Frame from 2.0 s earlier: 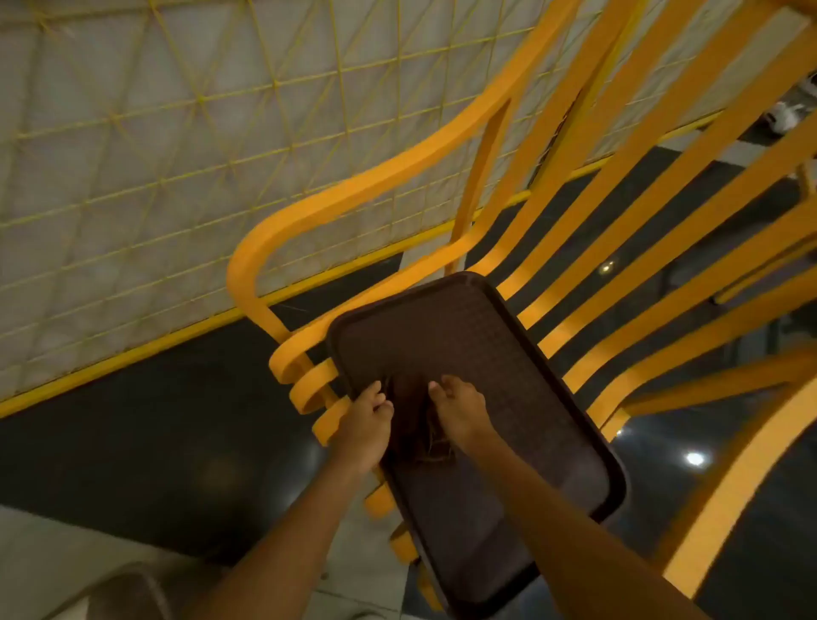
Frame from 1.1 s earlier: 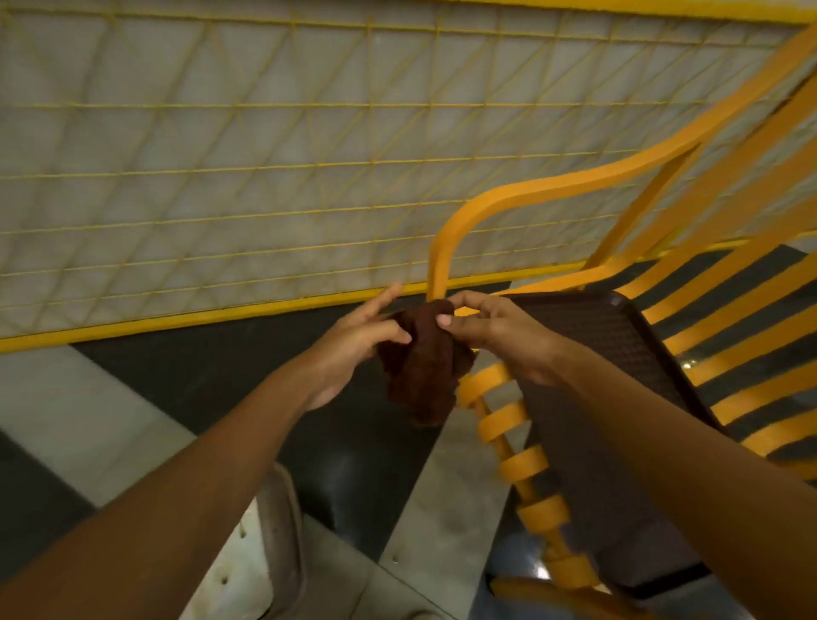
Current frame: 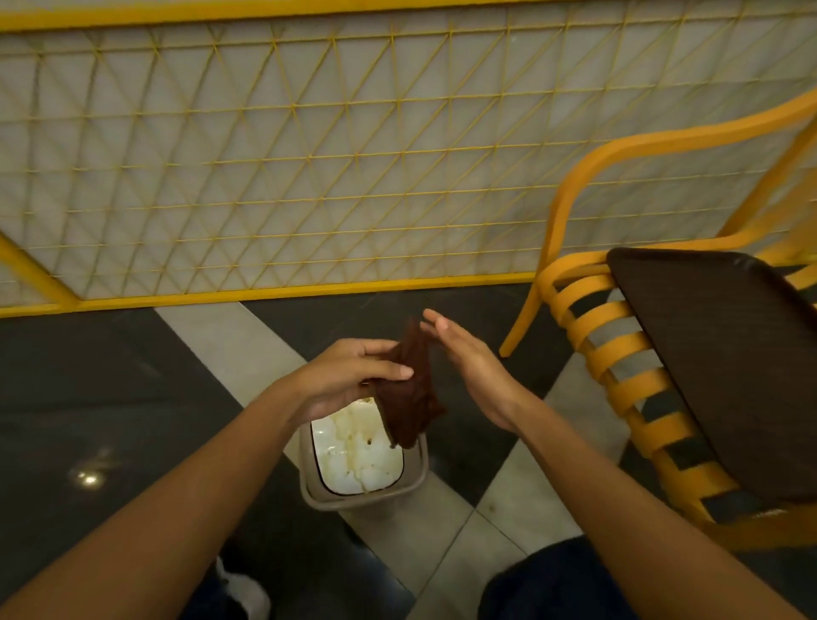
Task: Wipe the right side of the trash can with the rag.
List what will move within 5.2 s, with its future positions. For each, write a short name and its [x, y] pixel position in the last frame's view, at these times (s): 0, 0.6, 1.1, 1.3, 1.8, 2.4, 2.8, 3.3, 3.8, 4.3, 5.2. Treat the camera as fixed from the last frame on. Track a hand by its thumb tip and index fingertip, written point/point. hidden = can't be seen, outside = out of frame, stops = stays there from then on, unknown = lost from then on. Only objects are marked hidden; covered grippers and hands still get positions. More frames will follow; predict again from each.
dark brown rag: [408, 387] [459, 378] [429, 418] [423, 415] [416, 400] [423, 420] [419, 402] [426, 429] [426, 461] stops
left hand: [410, 374]/[422, 355] [297, 343]/[299, 334] [304, 383]/[308, 374] [314, 382]/[317, 372] [313, 387]/[317, 377] stops
right hand: [431, 320]/[421, 311] [459, 367]/[453, 358] [427, 383]/[423, 393] [414, 389]/[415, 386] [409, 381]/[410, 377] [417, 397]/[420, 388] [411, 382]/[412, 374] [419, 399]/[420, 388] [426, 419]/[429, 408] [431, 436]/[436, 425] [426, 419]/[429, 407]

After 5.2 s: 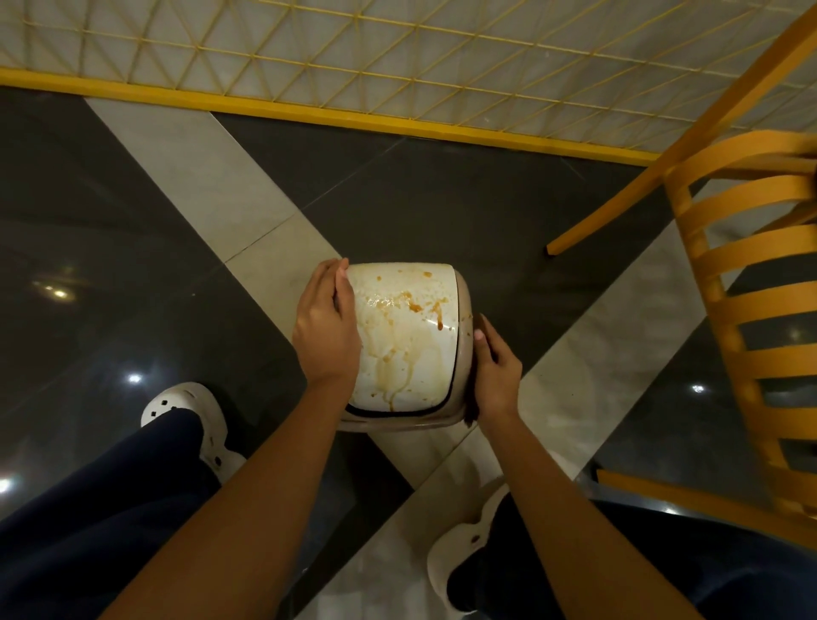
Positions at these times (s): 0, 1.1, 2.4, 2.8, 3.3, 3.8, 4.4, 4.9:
dark brown rag: [472, 390] [475, 384] [467, 412] [460, 421] [466, 404] [476, 346] [476, 343] [474, 319]
right hand: [480, 334]/[482, 317] [479, 347]/[482, 327] [479, 377]/[480, 359] [479, 382]/[485, 366] [479, 366]/[478, 352] [474, 306]/[471, 291] [474, 302]/[472, 289] [465, 275]/[457, 268]

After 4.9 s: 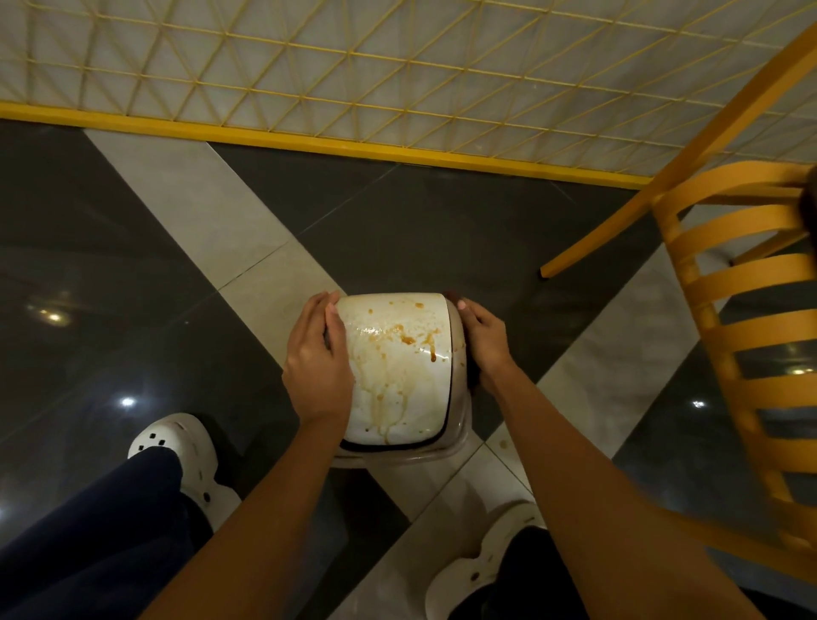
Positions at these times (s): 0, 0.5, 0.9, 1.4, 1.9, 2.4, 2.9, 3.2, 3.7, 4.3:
dark brown rag: [468, 348] [467, 343] [472, 387] [470, 405] [471, 368] [469, 351] [465, 343] [465, 351] [458, 339] [467, 343]
right hand: [459, 304]/[451, 297] [457, 304]/[453, 290] [468, 343]/[466, 327] [474, 367]/[473, 347] [465, 328]/[459, 311] [468, 311]/[457, 302] [467, 304]/[454, 291] [469, 323]/[462, 301] [466, 308]/[460, 290] [463, 296]/[454, 286]

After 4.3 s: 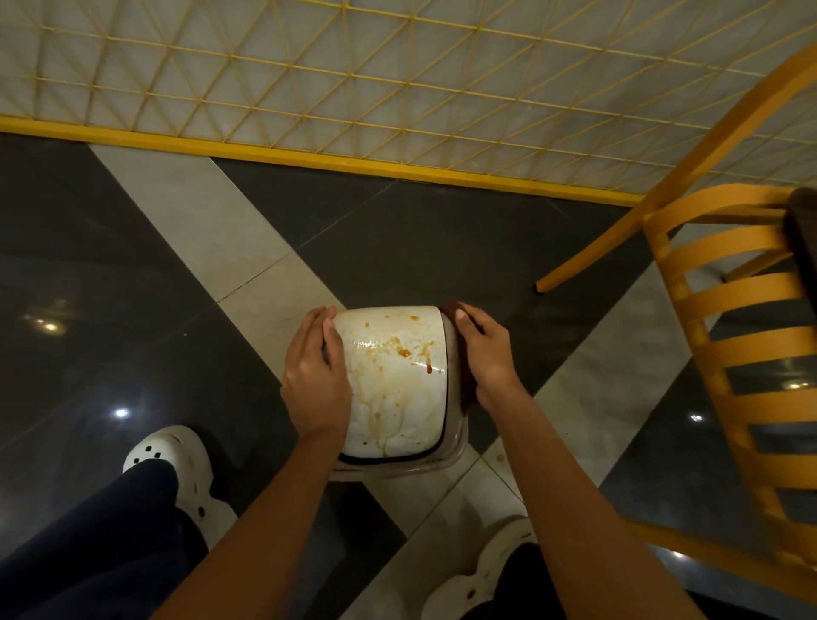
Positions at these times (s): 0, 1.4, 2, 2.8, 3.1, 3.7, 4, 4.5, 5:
dark brown rag: [462, 358] [463, 355] [459, 375] [453, 403] [458, 351] [458, 352] [461, 413] [463, 371] [458, 394]
right hand: [459, 312]/[450, 301] [458, 311]/[448, 298] [466, 354]/[460, 332] [460, 384]/[463, 357] [459, 314]/[449, 297] [462, 313]/[455, 298] [470, 380]/[472, 358] [470, 365]/[473, 344] [463, 393]/[471, 367]

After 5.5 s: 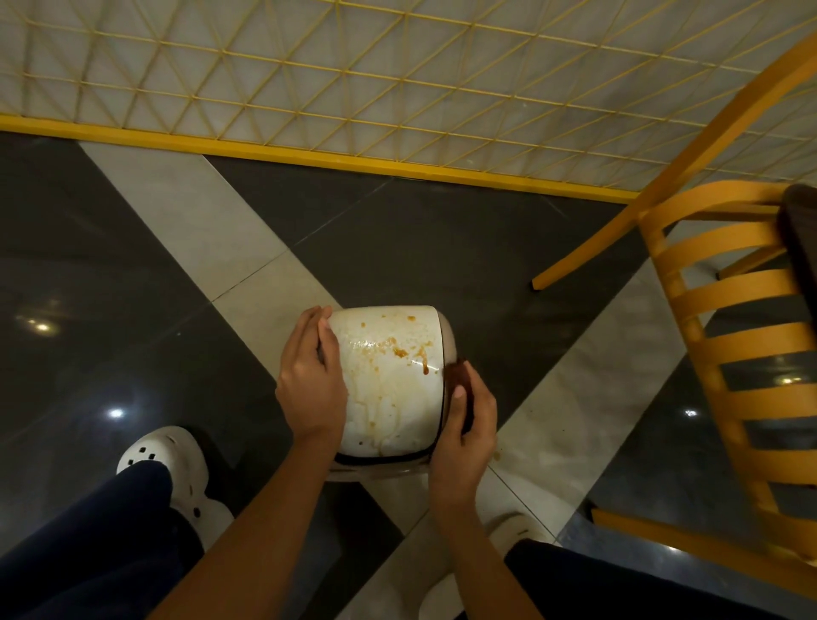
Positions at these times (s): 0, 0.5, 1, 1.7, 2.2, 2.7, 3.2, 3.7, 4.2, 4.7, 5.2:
dark brown rag: [454, 394] [447, 426] [461, 389] [466, 356] [464, 365] [463, 366] [457, 356] [459, 351] [458, 390] [447, 423] [452, 352]
right hand: [458, 391]/[467, 366] [458, 415]/[468, 387] [466, 355]/[461, 333] [454, 310]/[444, 299] [463, 319]/[452, 309] [461, 318]/[457, 309] [458, 315]/[451, 303] [451, 307]/[439, 297] [465, 354]/[463, 333] [461, 410]/[468, 385] [462, 345]/[459, 322]

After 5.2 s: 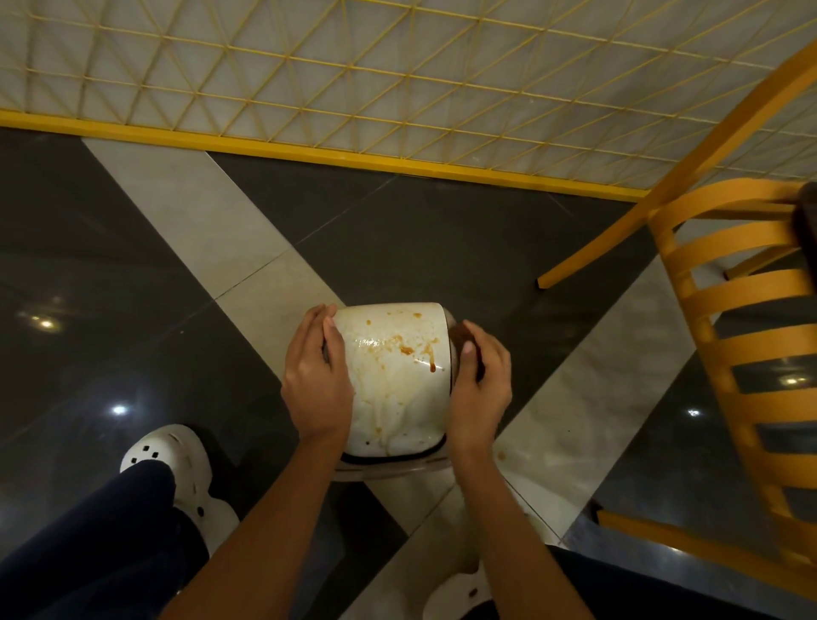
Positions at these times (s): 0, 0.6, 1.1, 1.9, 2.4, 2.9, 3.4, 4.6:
dark brown rag: [460, 352] [466, 355] [468, 352] [467, 356] [469, 441] [467, 429] [454, 445] [467, 356]
right hand: [470, 345]/[467, 321] [465, 314]/[455, 298] [457, 306]/[443, 296] [465, 311]/[454, 295] [476, 399]/[475, 378] [476, 391]/[476, 368] [461, 436]/[467, 410] [466, 325]/[466, 307]

